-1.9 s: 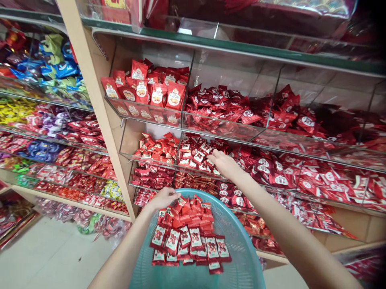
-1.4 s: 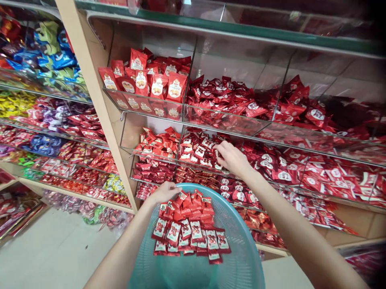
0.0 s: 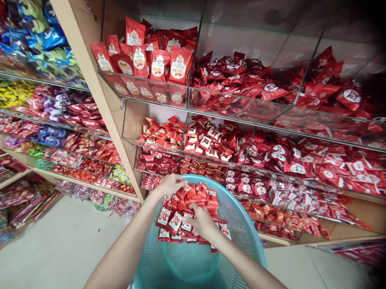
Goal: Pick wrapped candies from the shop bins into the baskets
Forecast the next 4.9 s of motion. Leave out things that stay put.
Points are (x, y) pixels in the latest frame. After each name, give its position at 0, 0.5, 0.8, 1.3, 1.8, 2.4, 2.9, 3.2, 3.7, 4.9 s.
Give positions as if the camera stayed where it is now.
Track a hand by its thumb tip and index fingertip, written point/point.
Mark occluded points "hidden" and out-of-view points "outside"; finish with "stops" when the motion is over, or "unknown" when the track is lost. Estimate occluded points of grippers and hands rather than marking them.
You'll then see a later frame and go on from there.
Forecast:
teal plastic basket: (198, 239) (200, 230) (195, 225) (200, 228) (199, 235) (197, 237) (197, 237) (197, 238) (199, 236) (200, 227)
red and white candy packet: hidden hidden hidden (206, 141) (210, 139) (212, 222) (211, 220) (209, 222) stops
right hand: (187, 219)/(186, 210) (186, 214)/(190, 212) (202, 177)/(205, 181) (202, 140)/(211, 137) (208, 139)/(218, 138) (214, 225)/(217, 221) (212, 220)/(218, 221) (209, 221)/(215, 222) (214, 204)/(219, 215) (214, 152)/(218, 153)

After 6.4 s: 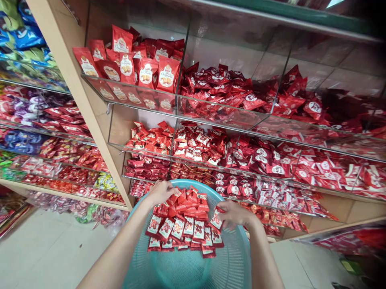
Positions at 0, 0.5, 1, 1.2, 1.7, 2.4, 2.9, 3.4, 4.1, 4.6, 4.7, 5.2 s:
teal plastic basket: (187, 242) (187, 239) (189, 234) (190, 234) (190, 234) (191, 238) (189, 242) stops
red and white candy packet: (217, 219) (213, 231) (213, 225) (213, 225) (213, 225) (213, 225) (213, 225) (213, 225) (212, 225) (215, 228) (217, 231) hidden
red and white candy packet: hidden hidden hidden hidden (213, 154) (214, 158) (208, 208) (199, 226) stops
right hand: (213, 220)/(217, 215) (212, 233)/(215, 221) (217, 206)/(218, 202) (219, 167)/(217, 168) (218, 153)/(215, 153) (224, 154)/(224, 157) (210, 201)/(214, 203) (200, 214)/(206, 216) (213, 239)/(213, 220) (222, 242)/(214, 224) (226, 243)/(216, 227) (205, 237)/(205, 224)

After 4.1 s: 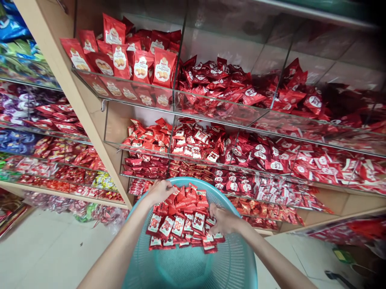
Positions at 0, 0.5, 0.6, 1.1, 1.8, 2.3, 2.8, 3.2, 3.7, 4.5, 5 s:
teal plastic basket: (189, 240) (189, 240) (189, 240) (189, 241) (189, 240) (189, 241) (189, 242) (188, 242) (190, 237) (190, 228) (190, 227)
red and white candy packet: (211, 222) (215, 224) (216, 227) hidden hidden hidden hidden hidden (211, 229) stops
right hand: (212, 235)/(212, 217) (222, 238)/(214, 220) (225, 239)/(215, 224) (204, 234)/(204, 220) (199, 231)/(194, 222) (215, 224)/(210, 221) (213, 251)/(208, 228) (210, 245)/(205, 224) (177, 235)/(173, 228) (212, 151)/(210, 151) (218, 146)/(215, 147)

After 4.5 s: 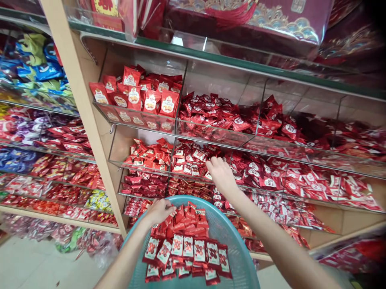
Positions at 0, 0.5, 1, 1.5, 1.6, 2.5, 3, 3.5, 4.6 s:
teal plastic basket: (191, 252) (191, 251) (190, 254) (189, 263) (189, 264) (189, 262) (189, 256) (190, 257) (190, 266)
red and white candy packet: hidden (215, 162) (203, 180) (191, 233) (193, 243) (195, 246) stops
red and white candy packet: hidden hidden hidden hidden hidden hidden hidden (208, 171) (181, 217)
right hand: (211, 169)/(208, 169) (216, 165)/(213, 165) (213, 178)/(213, 180) (189, 218)/(192, 221) (189, 226)/(193, 228) (188, 229)/(190, 231) (209, 171)/(210, 171) (205, 171)/(213, 165) (186, 213)/(186, 209)

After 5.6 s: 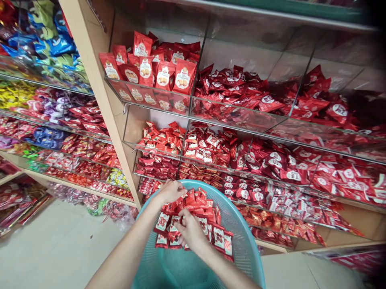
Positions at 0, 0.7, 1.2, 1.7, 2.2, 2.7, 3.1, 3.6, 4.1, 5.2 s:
teal plastic basket: (198, 242) (197, 243) (198, 242) (199, 238) (200, 234) (199, 234) (195, 237) (195, 237) (194, 239) (196, 241)
red and white candy packet: (176, 225) (168, 228) (168, 231) (167, 244) stops
red and white candy packet: hidden hidden hidden hidden (208, 155) (220, 148) (192, 201) (188, 199) (189, 193) (164, 213)
left hand: (186, 190)/(182, 194) (186, 191)/(182, 195) (186, 191)/(182, 195) (185, 192)/(182, 196) (185, 191)/(181, 196) (186, 191)/(182, 195) (186, 188)/(186, 193) (187, 192)/(185, 194) (186, 186)/(183, 189) (185, 178)/(183, 184)
right hand: (176, 222)/(177, 218) (168, 238)/(167, 216) (178, 231)/(167, 220) (173, 216)/(174, 204) (204, 157)/(213, 161) (218, 150)/(223, 148) (192, 201)/(191, 200) (194, 195)/(193, 197) (199, 188)/(200, 193) (162, 215)/(162, 212)

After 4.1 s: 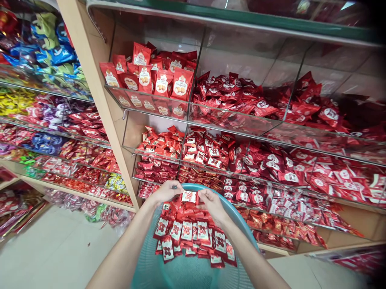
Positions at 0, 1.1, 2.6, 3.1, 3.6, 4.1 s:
teal plastic basket: (195, 245) (197, 247) (196, 247) (196, 243) (192, 236) (195, 245)
red and white candy packet: (189, 197) (163, 218) (173, 227) stops
left hand: (186, 190)/(183, 193) (185, 182)/(182, 188) (185, 183)/(183, 189) (183, 184)/(179, 189) (160, 202)/(159, 199) (156, 213)/(155, 204)
right hand: (199, 192)/(199, 196) (161, 220)/(162, 217) (174, 219)/(173, 216) (171, 224)/(172, 214) (212, 176)/(208, 175) (221, 160)/(222, 163)

